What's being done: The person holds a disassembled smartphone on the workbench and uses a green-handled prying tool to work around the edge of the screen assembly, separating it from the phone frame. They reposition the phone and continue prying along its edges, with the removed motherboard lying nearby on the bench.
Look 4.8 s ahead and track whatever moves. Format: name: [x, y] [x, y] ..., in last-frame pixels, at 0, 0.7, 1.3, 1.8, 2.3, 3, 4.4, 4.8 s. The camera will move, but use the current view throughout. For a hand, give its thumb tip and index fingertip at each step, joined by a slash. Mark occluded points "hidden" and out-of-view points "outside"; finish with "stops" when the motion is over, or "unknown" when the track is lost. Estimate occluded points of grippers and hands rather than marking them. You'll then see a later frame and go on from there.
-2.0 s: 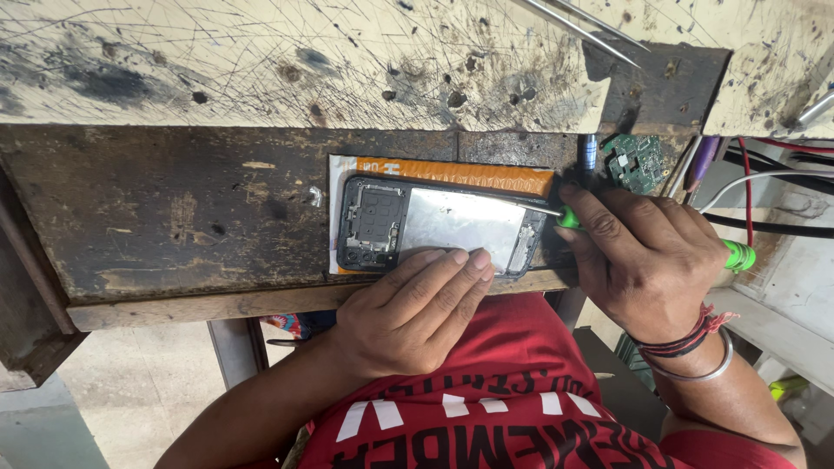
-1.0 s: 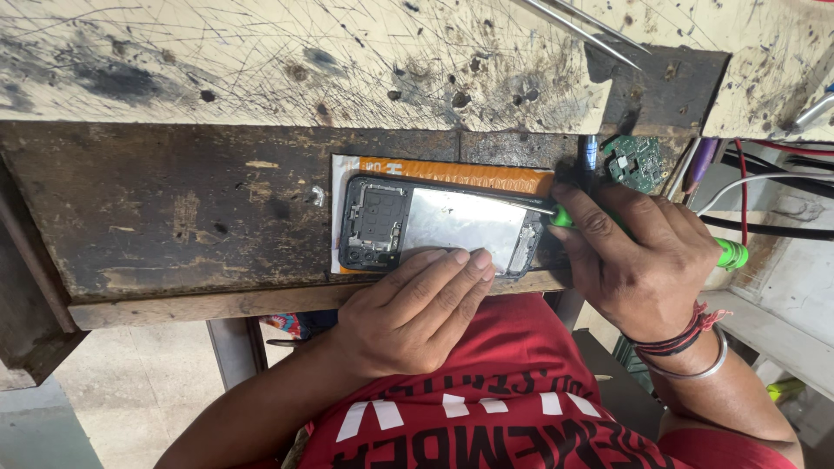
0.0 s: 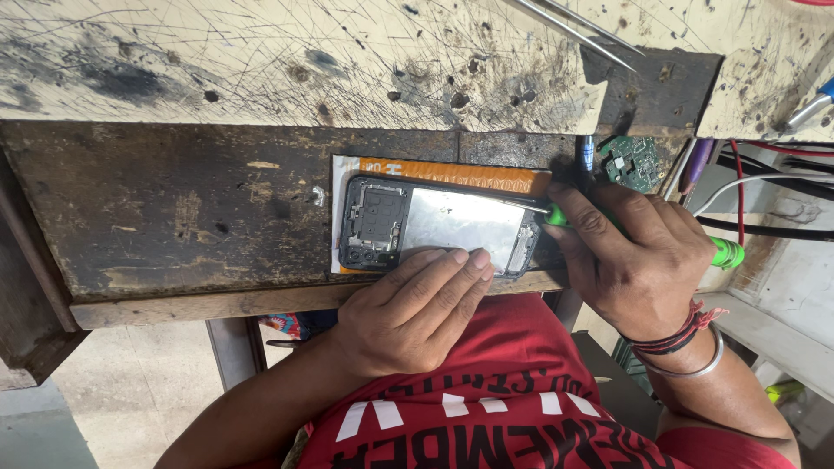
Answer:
green-handled prying tool: [556, 215] [553, 214] [545, 212] [541, 210] [535, 209] [525, 200] [562, 222] [535, 208]
left hand: [474, 280]/[486, 263] [475, 281]/[486, 264] [476, 278]/[487, 263] [475, 277]/[486, 262] [475, 276]/[486, 261] [474, 272]/[484, 254] [329, 242]/[346, 205] [395, 280]/[388, 180]
right hand: [552, 229]/[557, 186] [544, 226]/[555, 188] [538, 226]/[550, 189] [537, 223]/[547, 188] [529, 222]/[540, 189] [522, 212]/[536, 179] [548, 236]/[563, 195] [514, 213]/[532, 171]

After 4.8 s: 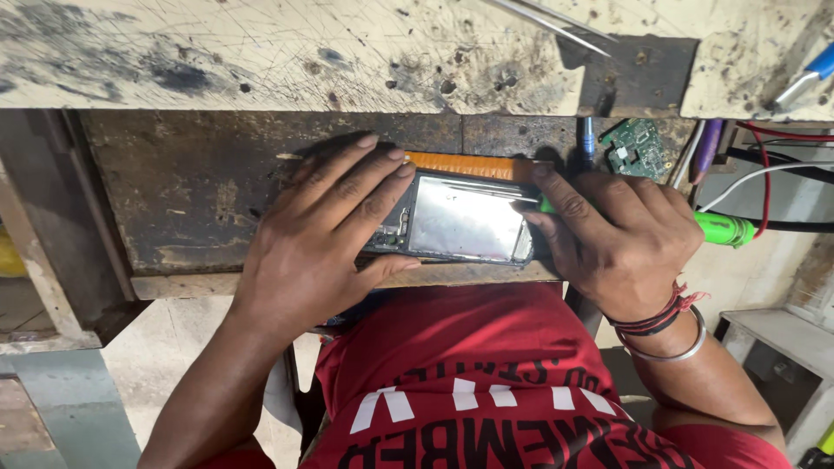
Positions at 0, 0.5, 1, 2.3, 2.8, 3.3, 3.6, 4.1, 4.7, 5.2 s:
green-handled prying tool: [547, 205] [548, 203] [548, 203] [543, 201] [541, 201] [542, 201] [541, 200] [541, 200] [536, 199] [525, 193]
left hand: [414, 276]/[406, 180] [418, 280]/[430, 215] [419, 281]/[429, 217] [420, 278]/[429, 214] stops
right hand: [527, 210]/[542, 168] [526, 203]/[544, 173] [524, 202]/[545, 171] [517, 201]/[538, 170] [521, 204]/[543, 176] [519, 204]/[541, 174] [518, 203]/[542, 173] [521, 206]/[542, 174] [519, 207]/[535, 172] [510, 204]/[525, 169]

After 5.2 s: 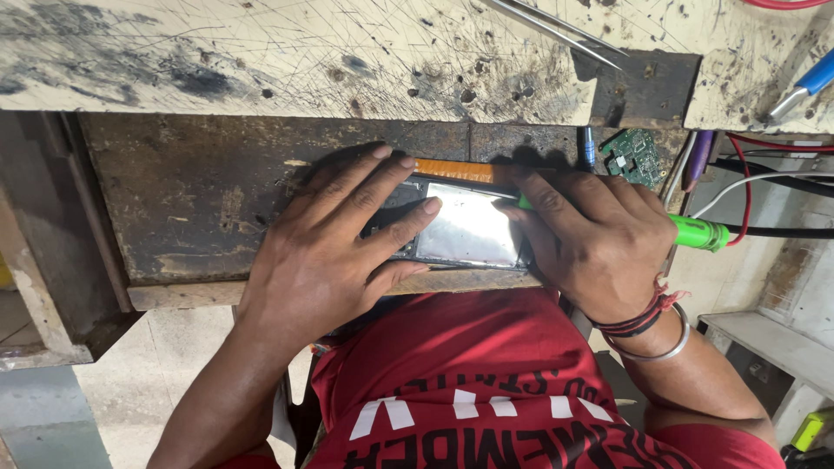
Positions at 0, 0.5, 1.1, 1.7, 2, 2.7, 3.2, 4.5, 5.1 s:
green-handled prying tool: [525, 202] [521, 260] [530, 304] [614, 237] [613, 239] [612, 236] [607, 234] [602, 230] [600, 228]
left hand: [424, 282]/[435, 218] [449, 305]/[450, 250] [433, 318]/[424, 298] [434, 285]/[443, 238] [438, 285]/[455, 233] stops
right hand: [511, 212]/[525, 178] [503, 271]/[510, 230] [518, 317]/[519, 278] [597, 241]/[616, 211] [599, 242]/[616, 212] [591, 239]/[611, 207] [587, 238]/[606, 207] [581, 236]/[601, 201] [580, 235]/[600, 201]

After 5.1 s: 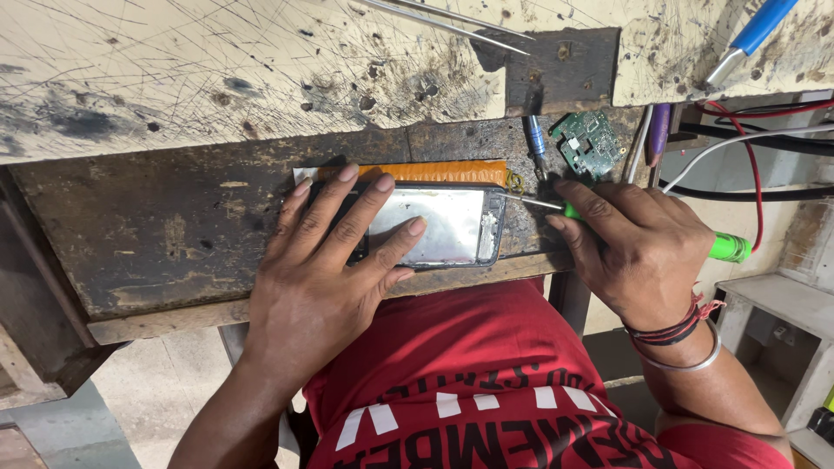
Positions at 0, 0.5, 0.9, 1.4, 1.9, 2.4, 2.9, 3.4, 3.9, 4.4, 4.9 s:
disassembled smartphone frame: [407, 225] [406, 225] [406, 225] [409, 225] [409, 225] [408, 217] [400, 207] [398, 213] [401, 204] [417, 221] [429, 227]
green-handled prying tool: [571, 211] [568, 209] [567, 208] [564, 206] [564, 206] [562, 205] [502, 301] [523, 287] [565, 224] [541, 231] [524, 209]
orange and white screen packet: [403, 212] [403, 212] [403, 212] [403, 212] [403, 212] [403, 212] [403, 212] [403, 212] [395, 203] [390, 203] [388, 200]
left hand: [411, 284]/[421, 233] [411, 285]/[422, 233] [410, 286]/[422, 233] [411, 285]/[423, 233] [409, 284]/[422, 234] [411, 276]/[419, 226] [436, 321]/[422, 301] [358, 259]/[372, 217] [397, 259]/[345, 185] [414, 281]/[382, 202] [431, 308]/[408, 218]
right hand: [552, 220]/[567, 183] [550, 219]/[564, 183] [549, 218]/[562, 182] [546, 215]/[562, 180] [544, 216]/[561, 180] [542, 215]/[560, 182] [488, 320]/[493, 287] [506, 301]/[515, 268] [546, 233]/[553, 193] [533, 245]/[543, 198] [525, 227]/[523, 177]

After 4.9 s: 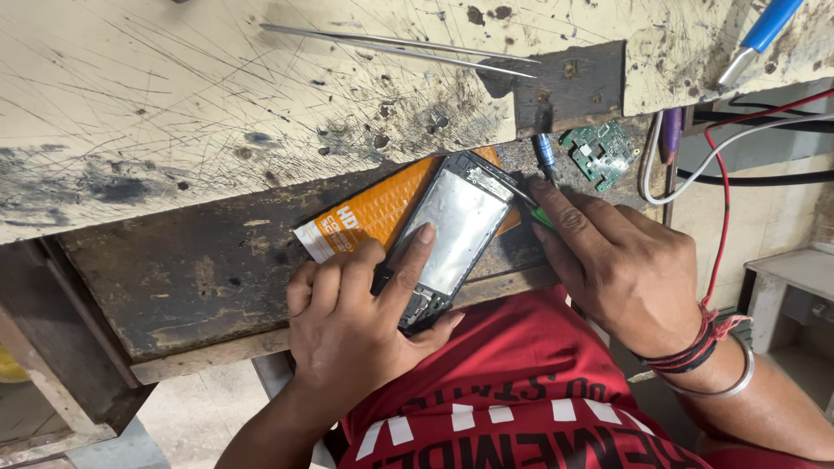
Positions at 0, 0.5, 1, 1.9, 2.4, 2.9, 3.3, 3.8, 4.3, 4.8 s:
green-handled prying tool: [542, 216] [541, 209] [540, 205] [541, 201] [544, 200] [532, 205] [540, 196] [543, 192] [488, 294] [506, 307]
left hand: [456, 321]/[426, 235] [454, 317]/[428, 232] [456, 313]/[428, 228] [457, 309]/[429, 225] [457, 306]/[429, 224] [456, 304]/[429, 221] [457, 303]/[429, 221] [460, 303]/[430, 220] [454, 319]/[444, 267] [427, 308]/[411, 293]
right hand: [545, 234]/[538, 185] [545, 227]/[541, 182] [540, 221]/[538, 177] [539, 217]/[539, 176] [544, 216]/[544, 173] [531, 220]/[523, 171] [537, 211]/[538, 169] [541, 207]/[543, 165] [499, 301]/[475, 263] [519, 319]/[491, 285]

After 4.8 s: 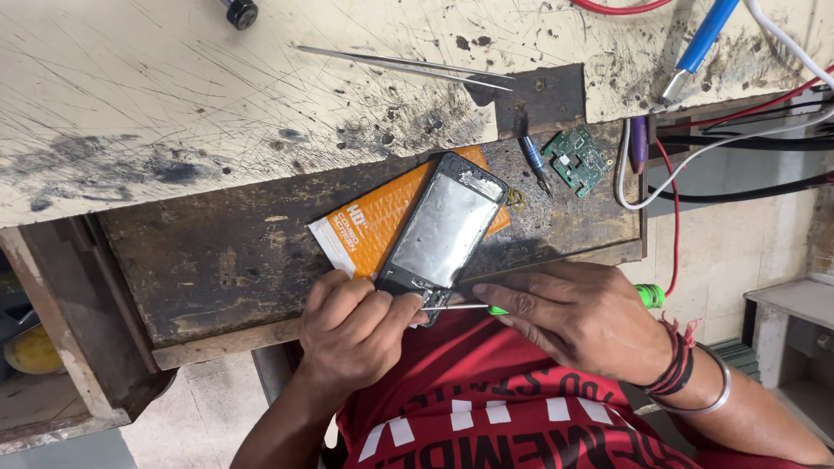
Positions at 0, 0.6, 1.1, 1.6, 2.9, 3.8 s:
green-handled prying tool: [499, 310] [570, 237] [566, 232] [566, 232] [562, 228] [558, 226]
left hand: [425, 311]/[410, 298] [434, 299]/[432, 265] stops
right hand: [512, 323]/[485, 289] [567, 243]/[564, 208] [561, 242]/[560, 204] [560, 240]/[560, 201] [556, 238]/[556, 202] [553, 236]/[551, 199]

